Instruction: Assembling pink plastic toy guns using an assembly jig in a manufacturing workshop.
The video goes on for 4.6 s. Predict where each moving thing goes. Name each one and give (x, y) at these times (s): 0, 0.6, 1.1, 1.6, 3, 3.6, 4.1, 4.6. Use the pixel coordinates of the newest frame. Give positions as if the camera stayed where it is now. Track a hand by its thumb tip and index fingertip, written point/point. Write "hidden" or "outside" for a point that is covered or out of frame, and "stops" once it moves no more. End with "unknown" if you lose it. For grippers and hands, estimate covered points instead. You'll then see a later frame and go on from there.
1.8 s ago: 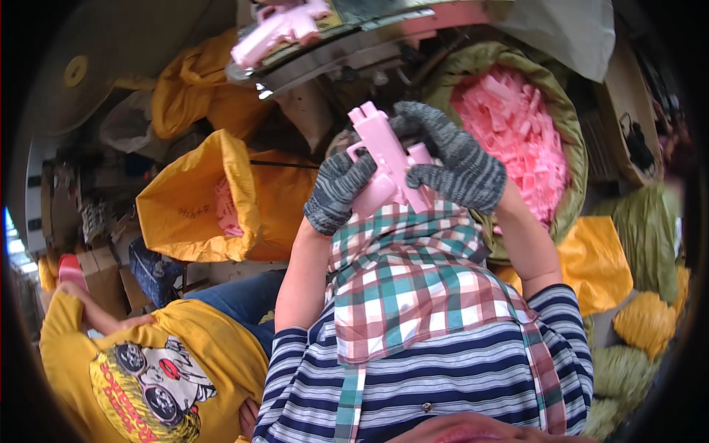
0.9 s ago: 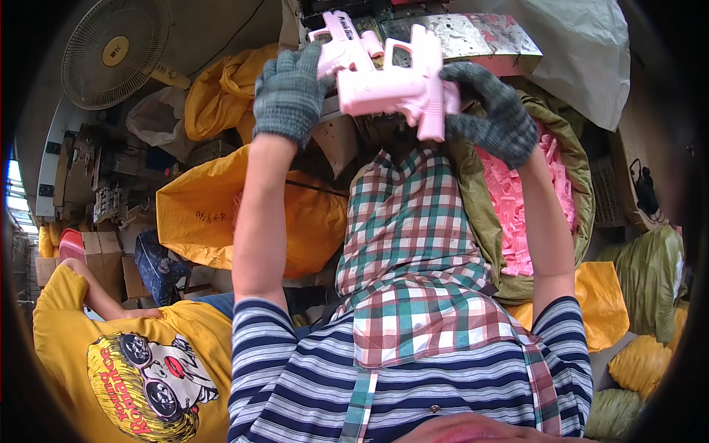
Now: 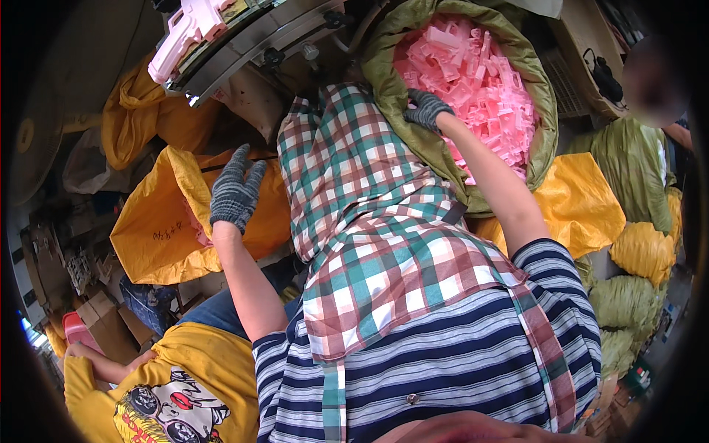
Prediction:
pink toy gun: (193, 24) (193, 24) (193, 24) (140, 117) hidden hidden hidden hidden
pink toy gun: hidden (351, 101) (313, 49) (206, 21) (191, 29) (198, 13) hidden hidden
pink toy gun: hidden hidden hidden hidden (327, 120) (294, 25) (199, 24) (192, 28)
left hand: (259, 165)/(242, 147) (323, 133)/(318, 109) (177, 75)/(152, 63) (164, 143)/(131, 139) (324, 152)/(305, 120) (194, 46)/(167, 24) (176, 199)/(145, 194) (305, 171)/(297, 148)
right hand: (407, 111)/(406, 91) (389, 95)/(376, 64) (386, 79)/(370, 33) (266, 18)/outside (362, 82)/(338, 32) (360, 46)/outside outside (461, 109)/(450, 93)

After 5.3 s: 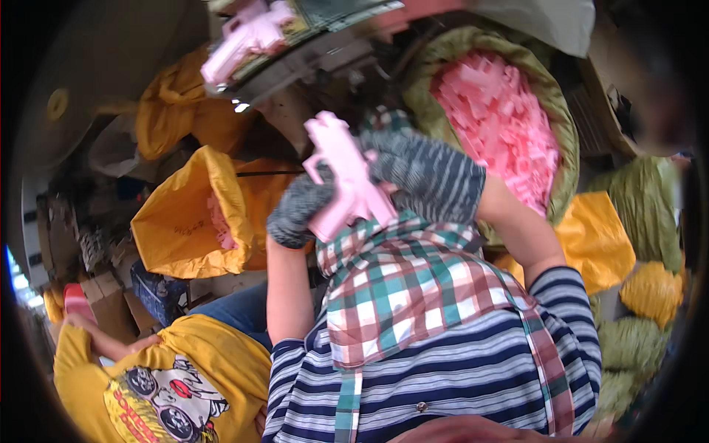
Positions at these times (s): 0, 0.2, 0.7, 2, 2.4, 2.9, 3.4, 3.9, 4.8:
pink toy gun: (347, 177) (360, 152) (337, 79) (252, 35) (252, 35) (252, 35) (185, 131) hidden hidden
pink toy gun: hidden hidden hidden (466, 104) (341, 150) (383, 67) (271, 40) (245, 37) (245, 37)
left hand: (328, 190)/(335, 171) (301, 161)/(303, 144) (248, 62)/(225, 35) (359, 173)/(344, 137) (337, 184)/(320, 162) (223, 58)/(198, 44) (205, 158)/(170, 153) (251, 174)/(229, 154) (286, 159)/(303, 136)
right hand: (382, 182)/(364, 165) (405, 172)/(391, 145) (399, 103)/(385, 55) (473, 105)/(474, 81) (385, 168)/(370, 147) (437, 101)/(431, 53) (319, 41)/(293, 17) (443, 76)/(437, 54) (390, 162)/(376, 134)

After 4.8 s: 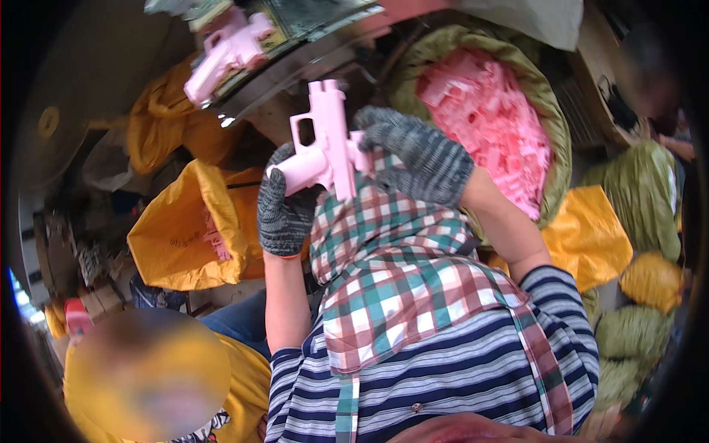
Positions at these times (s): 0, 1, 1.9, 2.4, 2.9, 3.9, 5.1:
pink toy gun: (229, 53) (165, 181) hidden hidden hidden hidden hidden
pink toy gun: (326, 146) (240, 49) (231, 51) (231, 51) (231, 51) hidden hidden
pink toy gun: hidden hidden hidden (347, 184) (329, 90) (230, 52) (230, 52)
left hand: (274, 171)/(290, 147) (184, 198)/(149, 194) (324, 191)/(310, 160) (364, 212)/(348, 159) (310, 125)/(299, 80) (229, 195)/(196, 182) (321, 176)/(300, 141)
right hand: (379, 170)/(363, 143) (285, 35)/(259, 15) (472, 97)/(464, 93) (365, 168)/(346, 158) (380, 117)/(358, 89) (342, 19)/outside (365, 162)/(351, 138)

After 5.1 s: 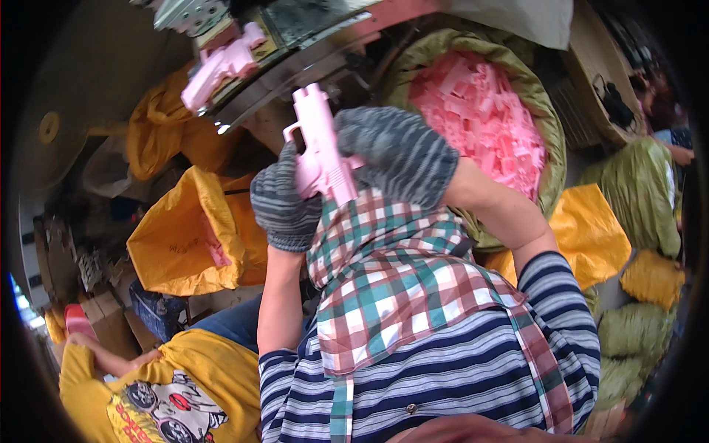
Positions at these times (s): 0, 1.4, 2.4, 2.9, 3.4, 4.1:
pink toy gun: (321, 150) (223, 56) (223, 56) (223, 56) (166, 172) hidden
pink toy gun: hidden hidden hidden (344, 73) (244, 53) (227, 54)
left hand: (315, 180)/(293, 146) (266, 197)/(251, 181) (381, 202)/(380, 175) (263, 88)/(197, 66) (183, 193)/(151, 190) (287, 186)/(273, 166)
right hand: (354, 164)/(340, 141) (462, 65)/(470, 56) (383, 193)/(383, 189) (390, 102)/(378, 63) (282, 47)/(257, 32) (484, 129)/(493, 96)

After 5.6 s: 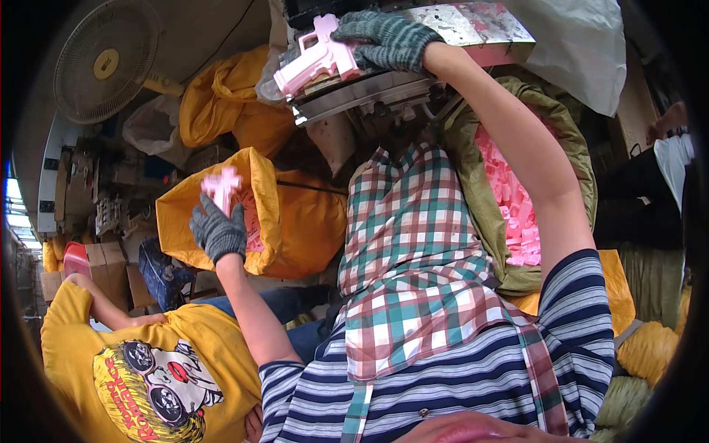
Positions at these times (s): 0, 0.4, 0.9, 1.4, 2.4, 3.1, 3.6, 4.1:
pink toy gun: (321, 55) (315, 53) (315, 53) (315, 53) (234, 198) hidden hidden hidden
pink toy gun: hidden hidden (485, 143) (398, 179) (329, 55) (316, 52) stops
pink toy gun: hidden hidden hidden hidden hidden hidden (475, 124) (412, 182)
left hand: (234, 203)/(201, 191) (293, 193)/(277, 176) (347, 204)/(340, 179) (376, 206)/(372, 188) (234, 208)/(203, 193) (323, 197)/(312, 177) (401, 217)/(401, 195) (407, 193)/(402, 169)
right hand: (355, 51)/(337, 32) (485, 145)/(492, 124) (490, 157)/(490, 136) (428, 205)/(414, 177) (365, 50)/(349, 30) (541, 195)/(543, 190) (473, 142)/(471, 129) (433, 211)/(433, 178)

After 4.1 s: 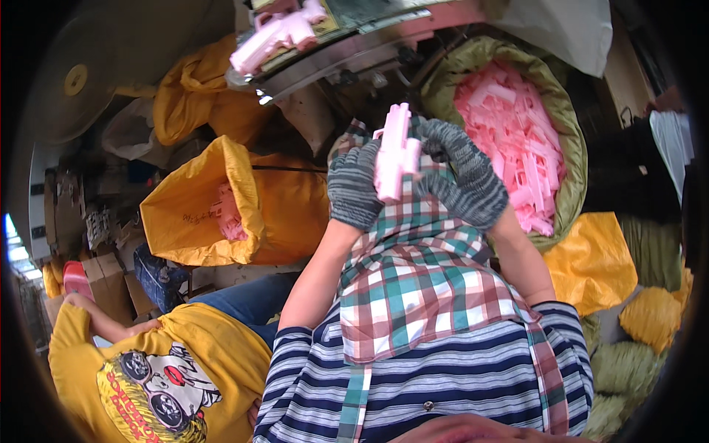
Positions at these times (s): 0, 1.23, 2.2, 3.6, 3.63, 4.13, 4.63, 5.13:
pink toy gun: (394, 153) (281, 32) (281, 32) hidden hidden hidden hidden hidden
pink toy gun: hidden hidden (386, 153) (276, 19) (282, 16) (271, 33) stops
left hand: (391, 166)/(383, 141) (249, 194)/(232, 179) (365, 170)/(367, 151) (273, 153)/(240, 127) (280, 146)/(248, 118) (305, 179)/(283, 151) (343, 189)/(332, 159) (396, 197)/(390, 171)
right hand: (419, 182)/(416, 147) (470, 78)/(457, 53) (431, 174)/(411, 148) (329, 11)/outside (328, 13)/outside (363, 21)/outside (487, 178)/(495, 151) (428, 175)/(407, 144)

